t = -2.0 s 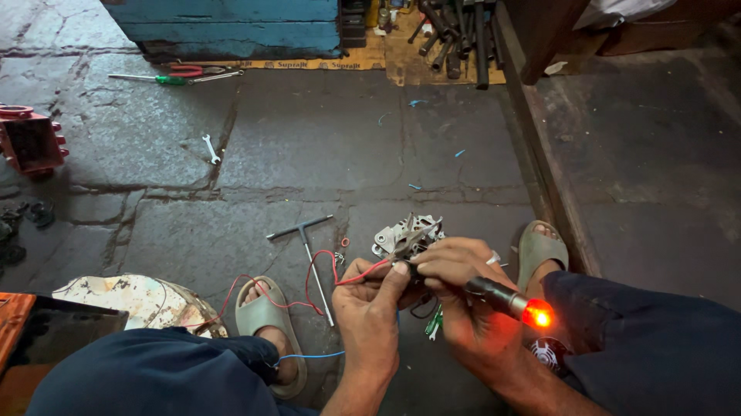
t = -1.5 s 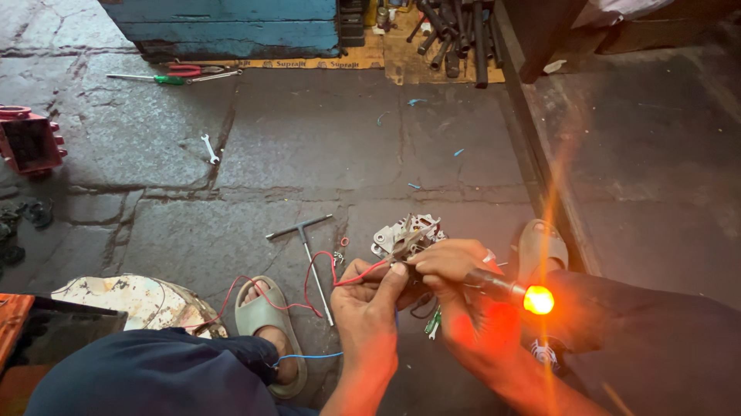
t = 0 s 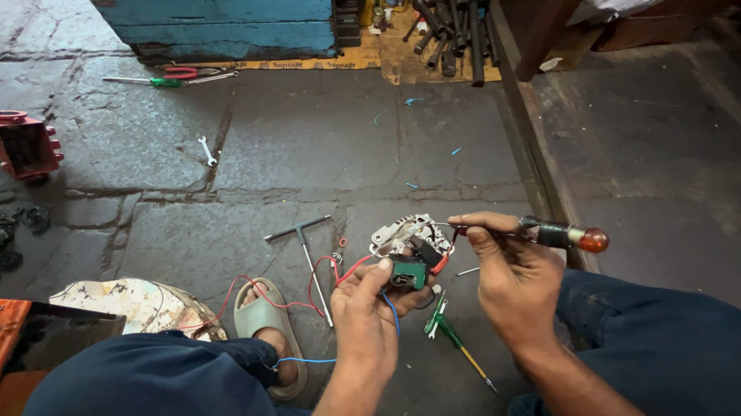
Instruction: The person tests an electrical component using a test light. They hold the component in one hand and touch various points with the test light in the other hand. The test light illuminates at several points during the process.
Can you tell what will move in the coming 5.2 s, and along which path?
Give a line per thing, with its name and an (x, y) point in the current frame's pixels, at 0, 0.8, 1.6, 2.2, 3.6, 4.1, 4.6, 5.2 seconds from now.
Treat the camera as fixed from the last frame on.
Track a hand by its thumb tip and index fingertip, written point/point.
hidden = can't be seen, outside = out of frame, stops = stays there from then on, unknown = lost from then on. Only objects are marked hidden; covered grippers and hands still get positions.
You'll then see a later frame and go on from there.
test light with amber bulb: (535, 232) (536, 232) (518, 233) (505, 245) (524, 230) (520, 208) (531, 200) (532, 199)
right hand: (471, 228)/(464, 220) (472, 224)/(467, 214) (456, 236)/(449, 229) (445, 244)/(442, 233) (463, 232)/(461, 226) (467, 221)/(455, 220) (483, 212)/(474, 213) (490, 209)/(479, 210)

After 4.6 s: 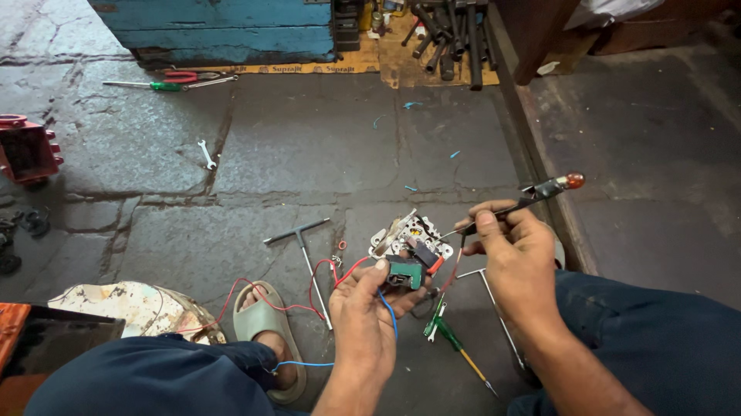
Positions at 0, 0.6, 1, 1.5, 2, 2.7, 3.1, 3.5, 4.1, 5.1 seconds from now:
test light with amber bulb: (527, 200) (528, 199) (528, 199) (529, 202) (479, 261) (463, 266) (459, 270) (443, 275) (452, 274) (483, 247)
green and black voltage regulator: (410, 268) (408, 267) (407, 266) (403, 261) (384, 255) (386, 257) (390, 260) stops
left hand: (377, 265)/(391, 271) (377, 265)/(386, 273) (377, 262)/(393, 269) (371, 261)/(383, 265) (352, 261)/(361, 259) (354, 259)/(366, 253) (356, 260)/(367, 255) (357, 263)/(368, 257) (356, 260)/(370, 256) (357, 262)/(365, 260)
right hand: (480, 212)/(471, 213) (487, 209)/(475, 211) (491, 211)/(481, 213) (490, 214)/(478, 216) (457, 253)/(441, 258) (444, 261)/(425, 265) (437, 263)/(414, 268) (426, 270)/(407, 274) (432, 266)/(414, 271) (473, 251)/(459, 257)

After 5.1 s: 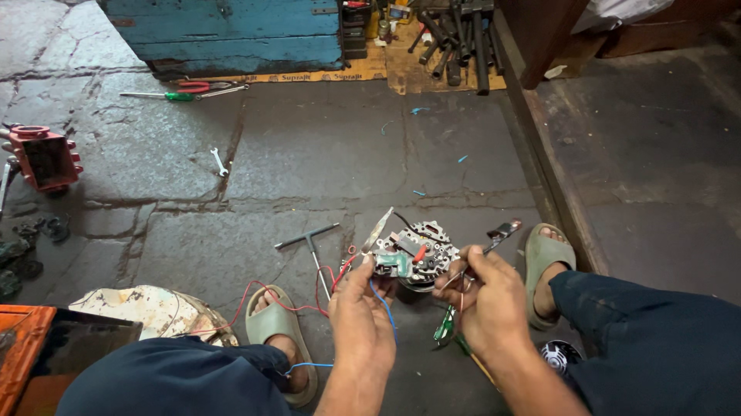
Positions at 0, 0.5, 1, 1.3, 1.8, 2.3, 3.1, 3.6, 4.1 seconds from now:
test light with amber bulb: (487, 247) (471, 235) (493, 236) (482, 243) (484, 238) (483, 231) (468, 238) (498, 226) (522, 217)
green and black voltage regulator: (397, 261) (418, 267) (428, 264) (415, 276) (401, 291) (414, 301) (413, 290) (441, 288) (461, 276)
blue wire: (315, 365) (319, 360) (314, 365) (312, 369) (311, 363) (315, 365) (319, 369) (317, 367) (316, 330)
red wire: (317, 294) (318, 290) (326, 311) (326, 303) (316, 294) (322, 302) (325, 314) (319, 318) (319, 318)
left hand: (364, 263)/(371, 261) (384, 266)/(387, 270) (381, 268)/(383, 266) (384, 266)/(393, 266) (375, 256)/(380, 256) (387, 259)/(393, 263) (374, 265)/(385, 266) (362, 264)/(379, 270) (388, 260)/(406, 255)
right hand: (477, 251)/(463, 257) (459, 250)/(443, 252) (460, 254)/(448, 251) (441, 276)/(436, 263) (440, 265)/(446, 243) (440, 269)/(439, 262) (440, 254)/(446, 254) (461, 240)/(473, 235) (487, 230)/(499, 230)

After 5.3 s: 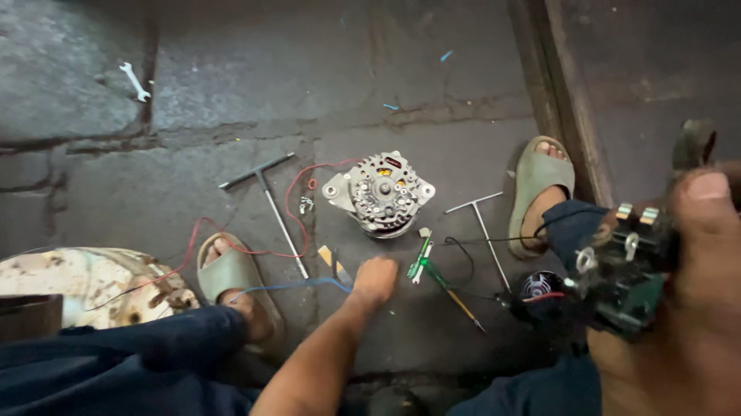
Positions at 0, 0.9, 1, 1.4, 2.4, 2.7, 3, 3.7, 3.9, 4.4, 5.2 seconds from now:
test light with amber bulb: hidden (452, 202) (452, 200) (444, 200) (413, 220) (429, 205) (296, 281) (283, 280) (279, 279) outside (446, 299)
green and black voltage regulator: (625, 277) (383, 287) (383, 290) (375, 288) (342, 316) (153, 312) outside (87, 291) (137, 247) (291, 276) (314, 292)
blue wire: (303, 283) (200, 411) (196, 413) (194, 415) (194, 407) (171, 373) (83, 374) (147, 369) (174, 328) (271, 356) (284, 364)
red wire: (289, 254) (289, 254) (289, 254) (289, 254) (289, 254) (289, 254) (278, 264) (315, 190) (297, 316) (344, 334) (357, 284)
left hand: (396, 273)/(394, 272) (322, 314)/(334, 294) (322, 319)/(335, 299) (314, 314)/(326, 294) (300, 304)/(309, 299) (96, 330)/(105, 313) outside (14, 321)/(21, 308) (84, 268)/(99, 259) (254, 280)/(276, 280) (264, 281)/(285, 283)
right hand: (646, 184)/(653, 185) (406, 231)/(428, 218) (404, 229)/(426, 215) (398, 226)/(419, 210) (365, 247)/(391, 234) (377, 247)/(396, 223) (294, 296)/(303, 273) (271, 256)/(276, 258) (288, 308)/(289, 303) outside (443, 333)/(417, 314)

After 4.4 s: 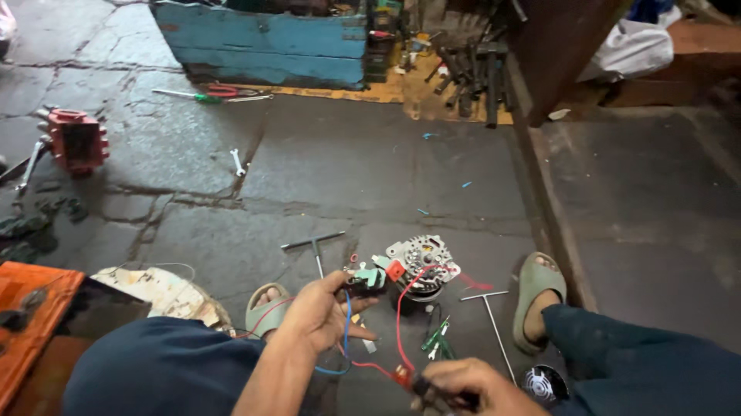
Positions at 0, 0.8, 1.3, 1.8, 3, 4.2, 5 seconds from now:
test light with amber bulb: (426, 388) (511, 293) (502, 291) (442, 336) (460, 302) (451, 331) (465, 307)
green and black voltage regulator: (373, 275) (414, 273) (417, 282) (422, 273) (431, 281) (430, 292) (432, 298)
blue wire: (345, 341) (383, 326) (386, 324) (402, 318) (400, 311) (341, 357) (331, 347)
red wire: (398, 341) (429, 306) (429, 314) (420, 318) (405, 350) (345, 347) (339, 340)
left hand: (344, 273)/(360, 277) (382, 259)/(391, 265) (386, 270)/(397, 271) (389, 268)/(405, 269) (398, 270)/(408, 271) (401, 279)/(403, 284) (408, 280)/(406, 286)
right hand: outside/(426, 398) (510, 316)/(485, 306) (498, 315)/(474, 306) (411, 371)/(415, 336) (454, 329)/(430, 314) (419, 359)/(427, 328) (458, 345)/(464, 318)

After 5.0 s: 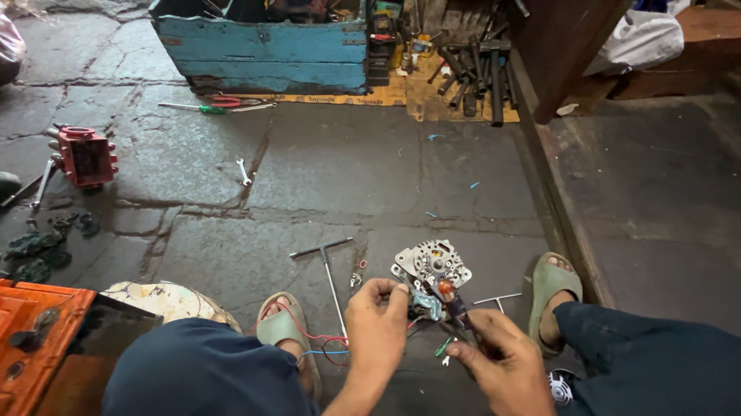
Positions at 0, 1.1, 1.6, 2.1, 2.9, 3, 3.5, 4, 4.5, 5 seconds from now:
test light with amber bulb: (459, 312) (434, 327) (434, 328) (431, 331) (417, 332) (412, 316) (523, 218) (556, 238) (616, 233) (567, 231)
green and black voltage regulator: (425, 303) (429, 330) (424, 331) (349, 236) (353, 236) (361, 239) (422, 250) (433, 244) (428, 245) (437, 257)
blue wire: (326, 352) (327, 354) (326, 353) hidden hidden hidden hidden (328, 342) (324, 349) (398, 302)
red wire: (333, 344) (337, 345) (337, 344) (378, 356) (394, 331) stops
left hand: (401, 285)/(400, 292) (411, 316)/(413, 313) (411, 312)/(411, 313) (322, 237)/(327, 240) (322, 236)/(328, 237) (327, 237)/(333, 239) (391, 236)/(398, 240) (401, 238)/(404, 241) (395, 240)/(403, 242) (404, 252)/(412, 255)
right hand: (452, 350)/(457, 323) (446, 354)/(447, 325) (440, 364)/(443, 326) (429, 356)/(441, 331) (424, 337)/(431, 335) (417, 334)/(415, 336) (504, 248)/(499, 229) (476, 256)/(504, 241) (536, 222)/(573, 217) (500, 238)/(529, 228)

